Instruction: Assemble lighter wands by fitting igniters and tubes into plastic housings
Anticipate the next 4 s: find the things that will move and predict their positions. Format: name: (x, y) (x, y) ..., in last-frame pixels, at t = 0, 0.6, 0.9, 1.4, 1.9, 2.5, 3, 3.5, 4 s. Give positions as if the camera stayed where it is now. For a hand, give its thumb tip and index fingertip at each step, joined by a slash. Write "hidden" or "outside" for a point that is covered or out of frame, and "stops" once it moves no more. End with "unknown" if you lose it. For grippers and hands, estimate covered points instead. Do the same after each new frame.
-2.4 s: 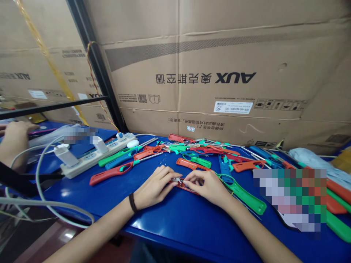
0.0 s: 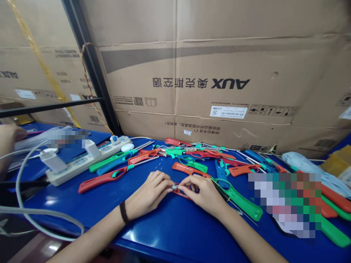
left hand: (171, 190)/(175, 188) (168, 185)/(174, 181) (169, 186)/(176, 184) (165, 192)/(176, 189) (161, 209)/(179, 190) (159, 205)/(180, 193) (158, 203)/(179, 189) stops

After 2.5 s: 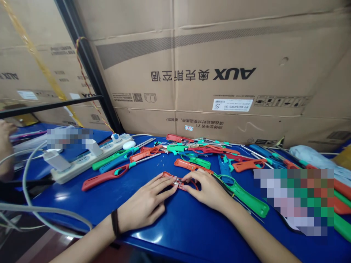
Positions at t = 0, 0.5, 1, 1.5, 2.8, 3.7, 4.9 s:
red lighter housing with metal tube and green collar: (183, 185) (183, 184) (182, 185) (182, 184) (183, 186) (178, 193) (178, 193)
small clear igniter insert: (178, 183) (179, 182) (178, 183) (177, 182) (178, 184) (167, 189) (167, 189)
left hand: (161, 202)/(182, 189) (160, 200)/(181, 186) (160, 200)/(180, 185) (160, 200)/(180, 184) (159, 200)/(180, 184) (154, 173)/(160, 157) (181, 172)/(181, 168)
right hand: (183, 187)/(182, 183) (185, 183)/(180, 181) (185, 185)/(179, 181) (184, 186)/(179, 184) (188, 169)/(187, 172) (188, 175)/(186, 175) (209, 157)/(203, 163)

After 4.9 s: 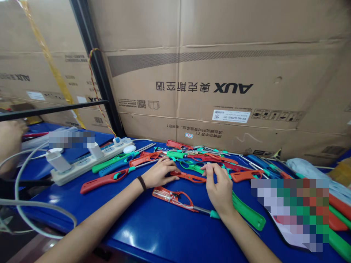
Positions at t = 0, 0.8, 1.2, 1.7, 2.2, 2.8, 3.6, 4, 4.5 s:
orange-red housing cover half: (188, 177) (175, 184) (174, 188) (174, 177) (179, 185) (179, 185) (178, 186) (177, 186) (176, 191)
left hand: (180, 179)/(181, 175) (165, 189)/(173, 176) (166, 207)/(170, 190) (163, 179)/(163, 181) (172, 189)/(170, 188) (173, 190)/(172, 189) (174, 192)/(173, 189) (174, 191)/(173, 189) (166, 194)/(170, 186)
right hand: (208, 166)/(202, 171) (187, 190)/(186, 192) (188, 188)/(190, 193) (187, 187)/(191, 173) (191, 206)/(189, 202) (190, 204)/(187, 202) (191, 204)/(190, 204) (187, 203)/(187, 206) (189, 197)/(188, 194)

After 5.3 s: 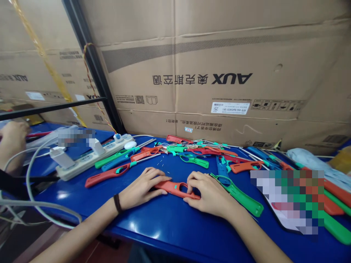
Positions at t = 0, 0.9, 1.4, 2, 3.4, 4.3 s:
red lighter housing with metal tube and green collar: (177, 192) (178, 190) (184, 199) (194, 154) (187, 170) (187, 174)
orange-red housing cover half: (176, 188) (176, 186) (183, 195) (193, 152) (186, 168) (186, 173)
left hand: (166, 193)/(173, 180) (166, 192)/(172, 182) (177, 202)/(171, 195) (194, 161)/(188, 166) (194, 163)/(193, 174) unknown
right hand: (188, 200)/(191, 197) (187, 193)/(189, 196) (195, 204)/(192, 199) (221, 140)/(226, 137) (196, 157)/(201, 169) (192, 158)/(200, 178)

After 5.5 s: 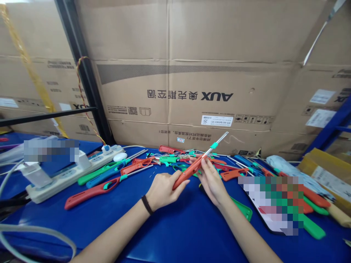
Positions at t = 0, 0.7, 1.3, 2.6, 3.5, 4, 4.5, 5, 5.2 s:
red lighter housing with metal tube and green collar: (190, 173) (185, 178) (184, 178) (182, 174) (183, 176) (183, 179) (179, 184) (183, 181) (186, 175)
orange-red housing cover half: (189, 171) (184, 176) (183, 175) (182, 172) (182, 174) (183, 177) (180, 180) (183, 178) (186, 173)
left hand: (187, 182)/(181, 181) (188, 179)/(187, 183) (189, 181)/(186, 179) (187, 177)/(184, 167) (184, 174)/(188, 177) (185, 179)/(186, 176) (177, 195)/(182, 176) (181, 192)/(182, 174) (187, 183)/(182, 170)
right hand: (202, 159)/(197, 156) (192, 168)/(190, 166) (198, 164)/(196, 162) (199, 163)/(202, 165) (198, 164)/(199, 163) (196, 168)/(200, 168) (191, 184)/(197, 182) (193, 178)/(199, 177) (198, 168)/(200, 168)

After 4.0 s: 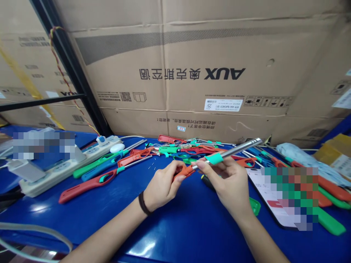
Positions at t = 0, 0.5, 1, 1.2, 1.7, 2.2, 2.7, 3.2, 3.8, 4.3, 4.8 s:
red lighter housing with metal tube and green collar: (183, 173) (177, 181) (182, 177) (185, 170) (180, 169) (180, 170) (178, 173) (170, 187) (182, 208) (172, 204) (171, 204)
orange-red housing cover half: (182, 171) (177, 176) (182, 173) (185, 167) (180, 165) (180, 167) (177, 171) (169, 184) (182, 205) (172, 200) (172, 201)
left hand: (184, 174)/(186, 168) (174, 193)/(181, 169) (180, 189)/(181, 167) (187, 178)/(181, 163) (187, 172)/(180, 161) (187, 174)/(185, 166) (187, 176)/(187, 171) (193, 186)/(180, 186) (185, 222)/(193, 197) (165, 207)/(177, 200) (167, 209)/(178, 198)
right hand: (198, 161)/(202, 162) (191, 182)/(198, 180) (193, 175)/(201, 174) (200, 162)/(203, 161) (190, 167)/(189, 158) (190, 169)/(185, 158) (188, 170)/(184, 161) (188, 172)/(186, 170) (209, 230)/(204, 229) (185, 208)/(186, 208) (184, 210)/(183, 208)

